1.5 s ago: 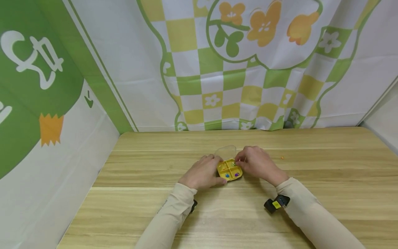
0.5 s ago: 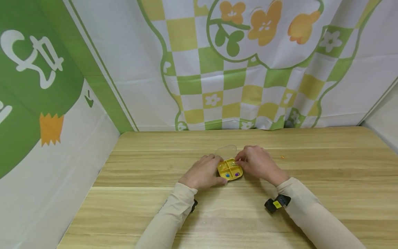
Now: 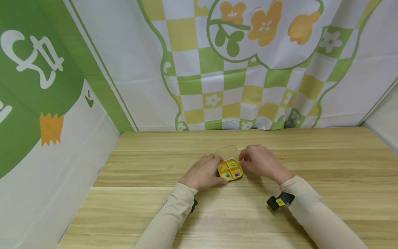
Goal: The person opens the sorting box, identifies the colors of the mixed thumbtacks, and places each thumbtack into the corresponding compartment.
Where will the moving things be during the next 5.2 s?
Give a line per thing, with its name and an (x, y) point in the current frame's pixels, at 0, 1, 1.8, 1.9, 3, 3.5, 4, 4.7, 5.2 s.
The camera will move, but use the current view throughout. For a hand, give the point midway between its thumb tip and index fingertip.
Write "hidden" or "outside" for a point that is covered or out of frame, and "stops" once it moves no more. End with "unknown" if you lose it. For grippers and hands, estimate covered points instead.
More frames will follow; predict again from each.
orange thumbtack: (283, 157) hidden hidden hidden hidden hidden hidden hidden (274, 153)
right hand: (234, 161) (248, 161) (262, 154) (263, 153) (277, 155) (277, 156) (279, 156) (278, 156) (267, 153)

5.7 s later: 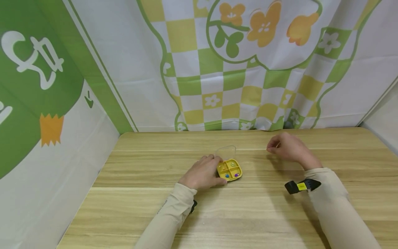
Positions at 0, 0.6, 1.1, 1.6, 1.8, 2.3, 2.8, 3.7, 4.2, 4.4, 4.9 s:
orange thumbtack: (267, 150) (259, 151) (250, 155) (242, 161) (240, 162) (234, 164) (230, 165) (225, 166) stops
right hand: (260, 150) (253, 151) (244, 155) (236, 161) (234, 162) (228, 163) (225, 165) (219, 165) (219, 165) (219, 164) (225, 163)

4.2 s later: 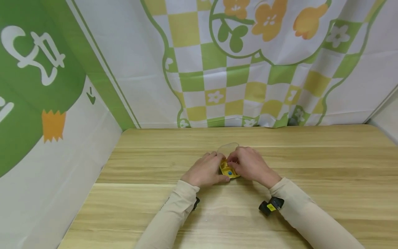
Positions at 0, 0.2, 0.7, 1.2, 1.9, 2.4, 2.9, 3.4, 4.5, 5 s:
left hand: (222, 169) (221, 168) (221, 168) (222, 168) (217, 178) (217, 174) (217, 172) (220, 170) (224, 165) (224, 165)
right hand: (222, 162) (222, 162) (227, 160) (238, 155) (230, 143) (230, 145) (232, 159) (231, 162) stops

